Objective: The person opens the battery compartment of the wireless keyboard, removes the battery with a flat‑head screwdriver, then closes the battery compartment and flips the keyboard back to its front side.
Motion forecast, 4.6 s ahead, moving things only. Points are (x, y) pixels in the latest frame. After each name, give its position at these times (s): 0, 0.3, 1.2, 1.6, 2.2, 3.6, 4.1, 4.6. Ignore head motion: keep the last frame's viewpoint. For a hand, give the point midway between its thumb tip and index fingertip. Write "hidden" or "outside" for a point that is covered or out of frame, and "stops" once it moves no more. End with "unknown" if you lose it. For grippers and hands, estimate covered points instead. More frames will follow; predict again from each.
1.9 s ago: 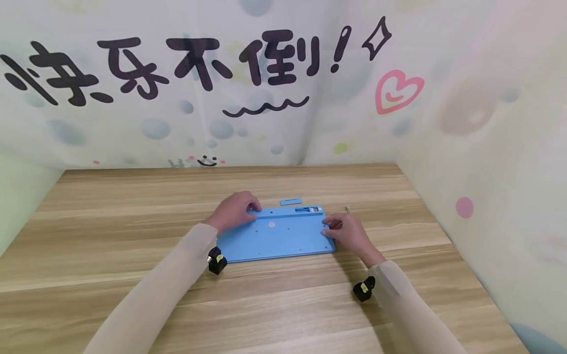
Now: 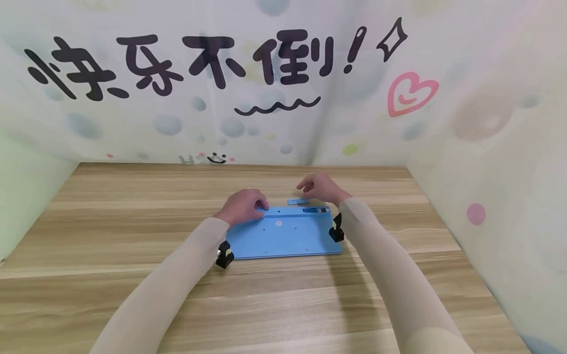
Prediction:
small blue battery cover: (299, 202) (299, 202) (297, 202) (298, 202) (299, 198) (316, 209) stops
right hand: (298, 193) (294, 197) (294, 200) (295, 201) (298, 196) (313, 207) stops

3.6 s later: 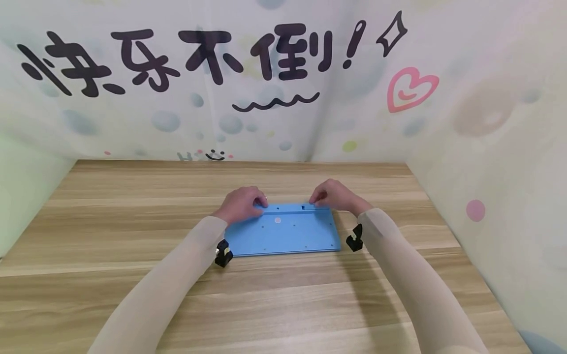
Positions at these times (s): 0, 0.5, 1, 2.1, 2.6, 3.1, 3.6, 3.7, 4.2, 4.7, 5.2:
left hand: (264, 209) (264, 209) (265, 209) (265, 210) (265, 210) (265, 209) (264, 209) (263, 208) (249, 208) (231, 214) (217, 221)
right hand: (312, 204) (310, 204) (309, 205) (309, 204) (308, 204) (309, 204) (310, 203) (311, 202) (322, 206) (329, 213) (328, 219)

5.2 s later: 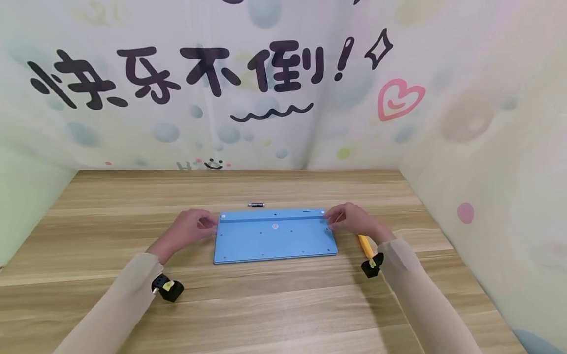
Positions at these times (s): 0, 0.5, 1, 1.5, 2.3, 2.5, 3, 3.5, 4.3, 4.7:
blue wireless keyboard: (276, 236) (276, 236) (276, 236) (276, 235) (275, 233) (274, 232) (271, 227) (270, 220) (270, 211) (270, 207)
left hand: (216, 227) (218, 235) (222, 236) (223, 235) (222, 230) (220, 228) (215, 225) (213, 217) (215, 203) (217, 194)

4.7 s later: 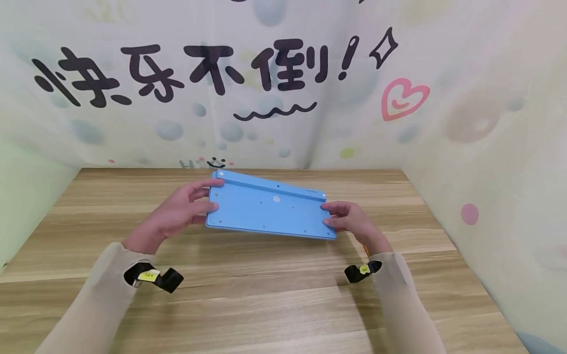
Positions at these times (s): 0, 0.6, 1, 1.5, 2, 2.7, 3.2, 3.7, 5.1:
blue wireless keyboard: (273, 206) (272, 199) (275, 193) (274, 188) (276, 183) (278, 178) (285, 167) (293, 156) (302, 170)
left hand: (220, 193) (230, 170) (236, 160) (235, 157) (243, 158) (252, 151) (266, 136) (283, 127) (293, 144)
right hand: (321, 214) (313, 214) (312, 211) (310, 209) (288, 212) (289, 205) (295, 196) (300, 192) (320, 183)

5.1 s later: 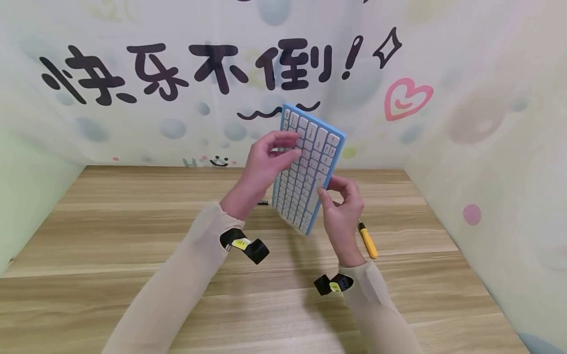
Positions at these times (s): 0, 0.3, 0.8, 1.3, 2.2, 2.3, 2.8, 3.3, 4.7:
blue wireless keyboard: (306, 169) (306, 164) (310, 156) (316, 153) (314, 164) (314, 169) (308, 186) (291, 202) hidden
left hand: (297, 143) (285, 167) (259, 200) (265, 201) (259, 205) (257, 206) (243, 210) (228, 210) unknown
right hand: (323, 182) (324, 178) (327, 170) (333, 169) (345, 160) (352, 158) (366, 160) (348, 180) unknown

